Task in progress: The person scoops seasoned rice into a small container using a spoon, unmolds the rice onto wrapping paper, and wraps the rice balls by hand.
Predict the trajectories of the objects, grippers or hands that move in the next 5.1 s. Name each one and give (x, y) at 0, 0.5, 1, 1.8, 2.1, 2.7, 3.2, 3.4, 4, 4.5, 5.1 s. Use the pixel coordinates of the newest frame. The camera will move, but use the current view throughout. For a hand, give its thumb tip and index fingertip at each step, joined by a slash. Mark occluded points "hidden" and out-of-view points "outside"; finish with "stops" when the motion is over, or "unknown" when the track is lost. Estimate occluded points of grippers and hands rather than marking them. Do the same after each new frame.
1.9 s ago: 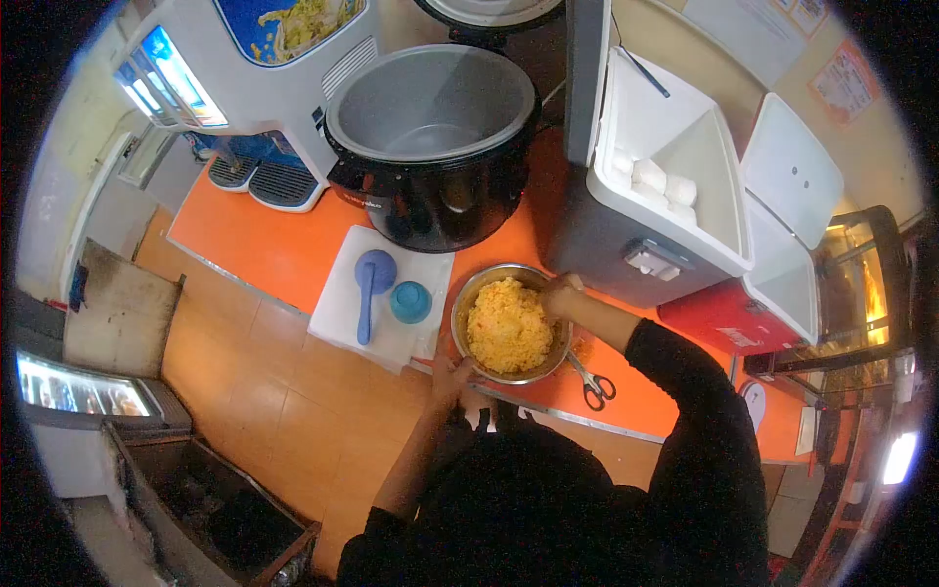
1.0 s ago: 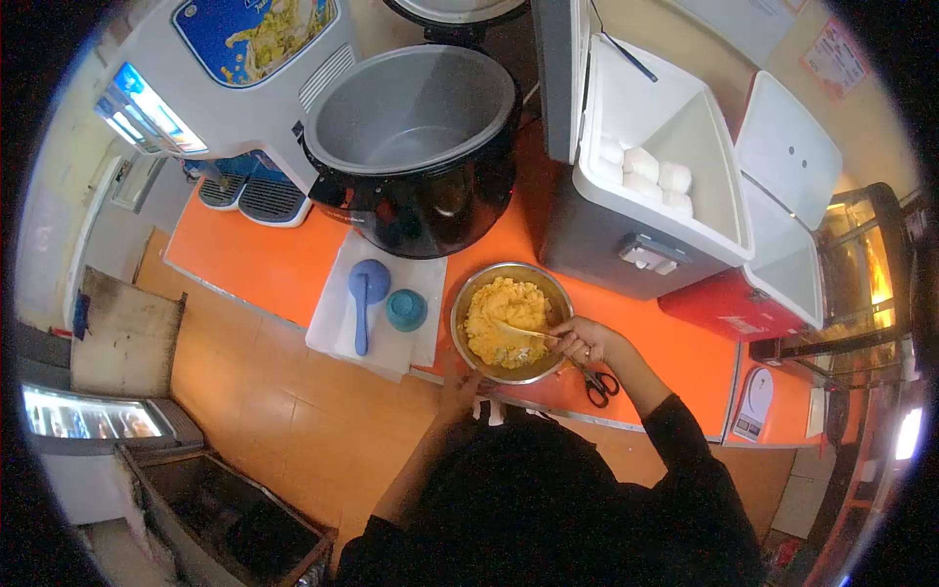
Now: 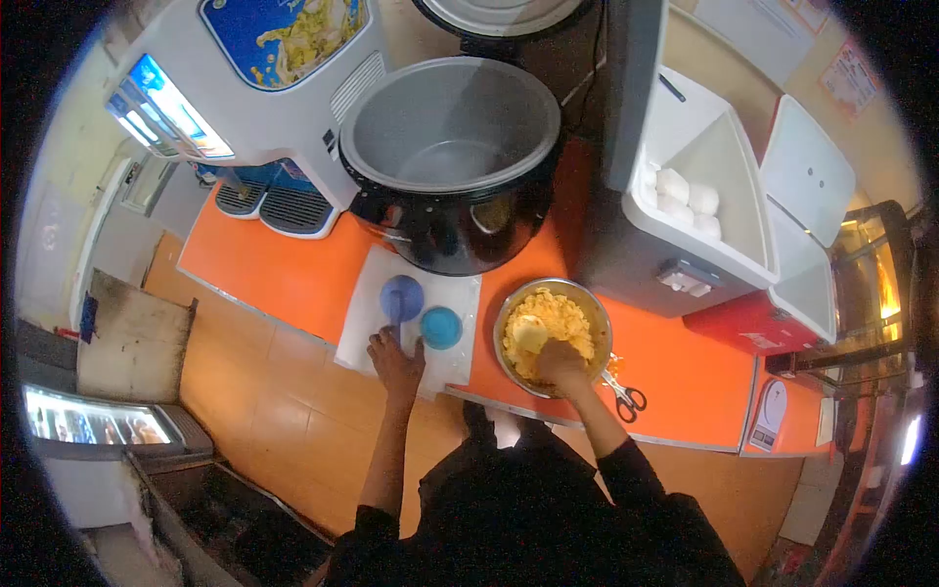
cream plastic rice spoon: (536, 339) (537, 337) (537, 342) (563, 343) (549, 348) (525, 356) (534, 364) (542, 365) (546, 354) (538, 350) (523, 371)
blue plastic ladle: (399, 310) (351, 295) (326, 273) stops
small teal cup: (440, 327) (440, 327) (440, 327) (440, 327) (460, 316) (508, 285) (499, 282) (512, 324) (525, 324) (506, 301) (505, 296)
left hand: (416, 342)/(398, 333) (354, 314)/(339, 301) (376, 317)/(369, 290) (430, 348)/(433, 304) (464, 332)/(471, 292) (511, 287)/(498, 265) (506, 289)/(504, 257) (521, 329)/(522, 298) (531, 310)/(536, 303) (495, 283)/(511, 278) (487, 273)/(507, 271)
right hand: (543, 354)/(550, 356) (547, 350)/(555, 355) (546, 347)/(550, 367) (570, 362)/(579, 365) (554, 368)/(561, 361) (520, 375)/(530, 362) (543, 368)/(541, 369) (554, 373)/(554, 375) (546, 393)/(562, 374) (537, 380)/(551, 368) (532, 369)/(532, 370)

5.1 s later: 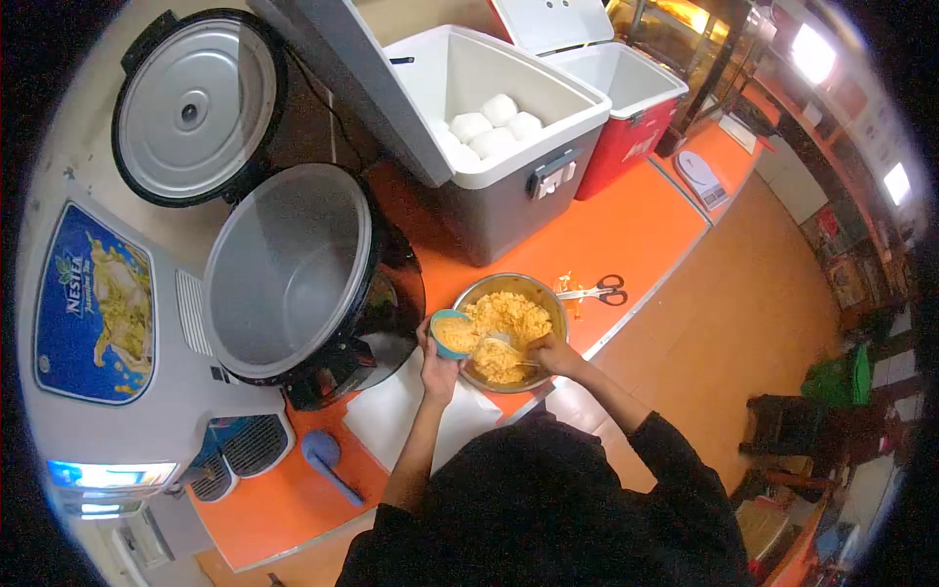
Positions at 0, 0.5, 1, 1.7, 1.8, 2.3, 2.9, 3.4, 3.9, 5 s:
cream plastic rice spoon: (522, 362) (514, 337) (520, 324) (495, 347) (494, 347) (495, 346) (504, 341) (498, 344) (510, 311) (520, 341)
small teal cup: (452, 335) (489, 343) (494, 343) (486, 350) (486, 350) (488, 350) (489, 347) (484, 339) (481, 340) (449, 363)
molded yellow rice ball: hidden hidden hidden hidden hidden hidden hidden hidden (482, 337) (450, 359)
left hand: (424, 337)/(433, 319) (482, 336)/(474, 322) (493, 356)/(475, 323) (502, 374)/(474, 330) (501, 375)/(473, 331) (500, 378)/(479, 329) (502, 372)/(474, 327) (501, 362)/(468, 318) (489, 368)/(464, 321) (473, 390)/(426, 349)
right hand: (527, 354)/(526, 354) (536, 361)/(537, 350) (548, 344)/(551, 342) (511, 358)/(518, 370) (510, 359)/(520, 371) (511, 357)/(525, 362) (516, 351)/(527, 356) (518, 354)/(525, 374) (526, 325)/(531, 346) (492, 348)/(484, 359)

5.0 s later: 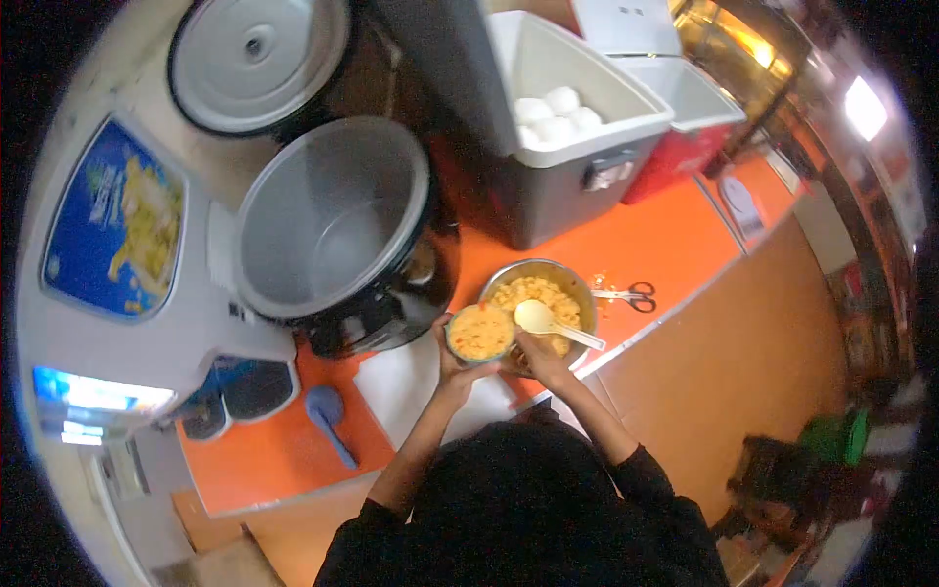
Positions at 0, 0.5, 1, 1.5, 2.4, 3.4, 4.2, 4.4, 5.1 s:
small teal cup: (480, 335) (445, 387) (416, 398) (450, 370) (526, 325) stops
molded yellow rice ball: (480, 332) (429, 393) (412, 404) (395, 416) stops
white wrapping paper sheet: (430, 389) (430, 389) (430, 389) (430, 389) (431, 395) (437, 409) (423, 401) (422, 400) (423, 393)
left hand: (499, 366)/(458, 317) (426, 437)/(391, 401) (425, 442)/(385, 403) (421, 443)/(387, 413) (426, 464)/(423, 448) (392, 435)/(393, 432) (377, 441)/(386, 455) (380, 454)/(385, 456) (392, 409)/(400, 395)
right hand: (524, 329)/(512, 338) (444, 368)/(431, 383) (405, 421)/(399, 390) (432, 386)/(452, 352) (457, 432)/(458, 414) (466, 407)/(468, 398) (423, 441)/(404, 418) stops

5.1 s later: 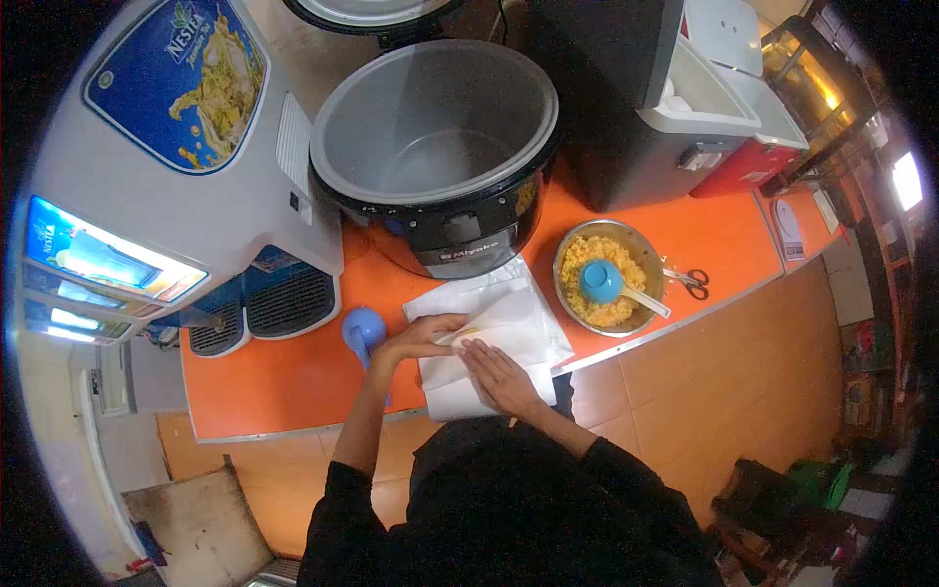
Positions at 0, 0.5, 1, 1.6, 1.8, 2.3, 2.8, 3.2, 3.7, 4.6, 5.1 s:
molded yellow rice ball: (469, 342) (469, 349) (468, 352) (463, 341) (467, 342) (473, 339) (457, 345) (444, 350) (390, 349) stops
white wrapping paper sheet: (477, 335) (475, 344) (469, 351) (464, 340) (467, 342) (472, 340) (456, 346) (444, 352) (389, 349) stops
left hand: (452, 342)/(463, 328) (466, 356)/(475, 340) (460, 374)/(456, 358) (442, 337)/(445, 320) (447, 338)/(448, 324) (477, 362)/(459, 340) (463, 339)/(455, 325) (424, 332)/(436, 327) (405, 336)/(379, 339) (592, 276)/(584, 269) (613, 295)/(605, 246)
right hand: (479, 377)/(465, 350) (481, 380)/(471, 360) (497, 370)/(490, 354) (487, 322)/(484, 307) (487, 327)/(487, 319) (496, 357)/(488, 326) (480, 353)/(458, 327) (470, 367)/(458, 333) (519, 364)/(507, 344) (647, 297)/(659, 284) (649, 298)/(649, 284)

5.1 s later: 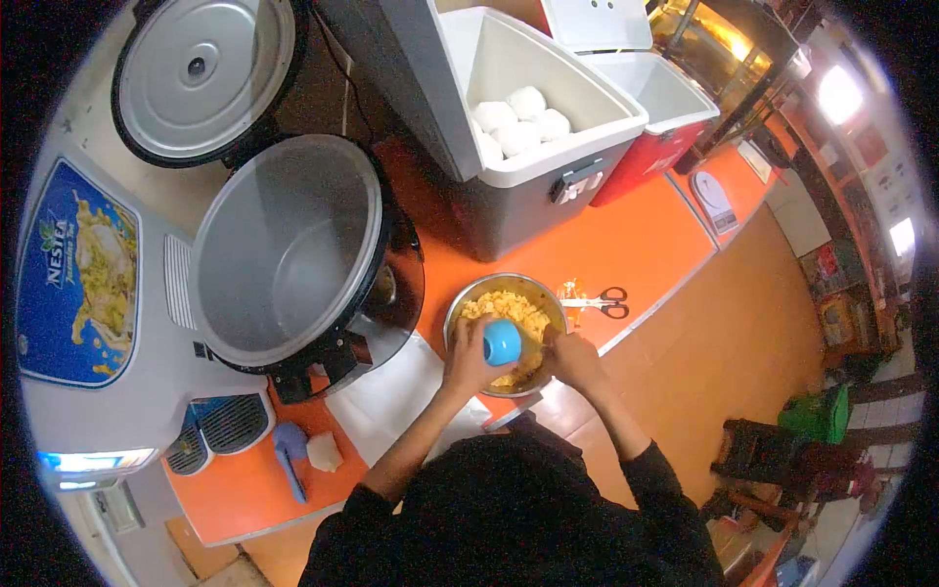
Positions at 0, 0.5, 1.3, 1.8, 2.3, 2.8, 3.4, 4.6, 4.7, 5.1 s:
cream plastic rice spoon: (534, 342) (485, 332) (521, 368) (520, 369) (538, 342) (521, 327) (508, 330) (506, 337) (506, 338) (522, 326)
small teal cup: (500, 342) (453, 310) (441, 320) (442, 312) (480, 340) (487, 332) (455, 322) (494, 340) stops
left hand: (508, 360)/(486, 315) (457, 315)/(427, 297) (423, 327)/(441, 308) (420, 322)/(440, 302) (493, 340)/(466, 315) (489, 340)/(468, 313) (444, 333)/(433, 309) (504, 344)/(485, 317) (499, 346)/(483, 320) (494, 365)/(475, 316)
right hand: (548, 351)/(547, 335) (518, 358)/(501, 332) (528, 374)/(530, 359) (521, 366)/(524, 366) (547, 354)/(549, 346) (555, 358)/(547, 334) (537, 343)/(527, 329) (534, 388)/(528, 357) (537, 386)/(531, 355) (548, 347)/(550, 361)

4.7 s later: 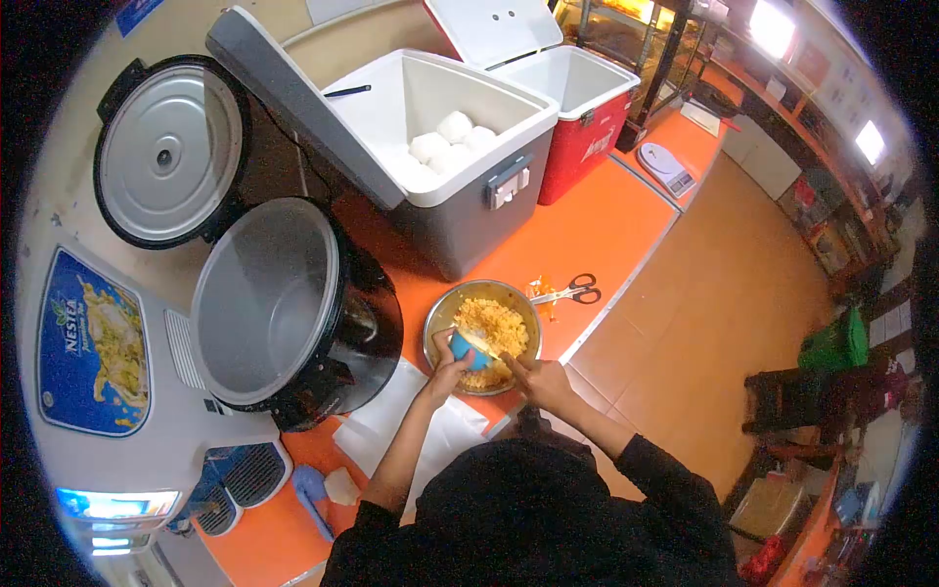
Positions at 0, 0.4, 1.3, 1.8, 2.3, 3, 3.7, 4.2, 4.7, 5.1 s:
small teal cup: (469, 349) (468, 349) (465, 356) (453, 350) (446, 352) (434, 366) (430, 377) (431, 393) (395, 420) (375, 454)
left hand: (474, 351)/(456, 332) (474, 370)/(446, 329) (483, 373)/(448, 336) (476, 364)/(434, 338) (470, 363)/(422, 343) (459, 379)/(411, 358) (454, 393)/(406, 370) (453, 414)/(395, 389) (409, 465)/(361, 452) (411, 476)/(350, 469)
right hand: (520, 382)/(506, 353) (518, 341)/(526, 355) (492, 359)/(506, 376) (502, 353)/(510, 374) (507, 350)/(518, 368) (447, 297)/(451, 293) (433, 291)/(432, 285) (451, 359)/(432, 377) (393, 399)/(391, 416) (377, 471)/(362, 447)

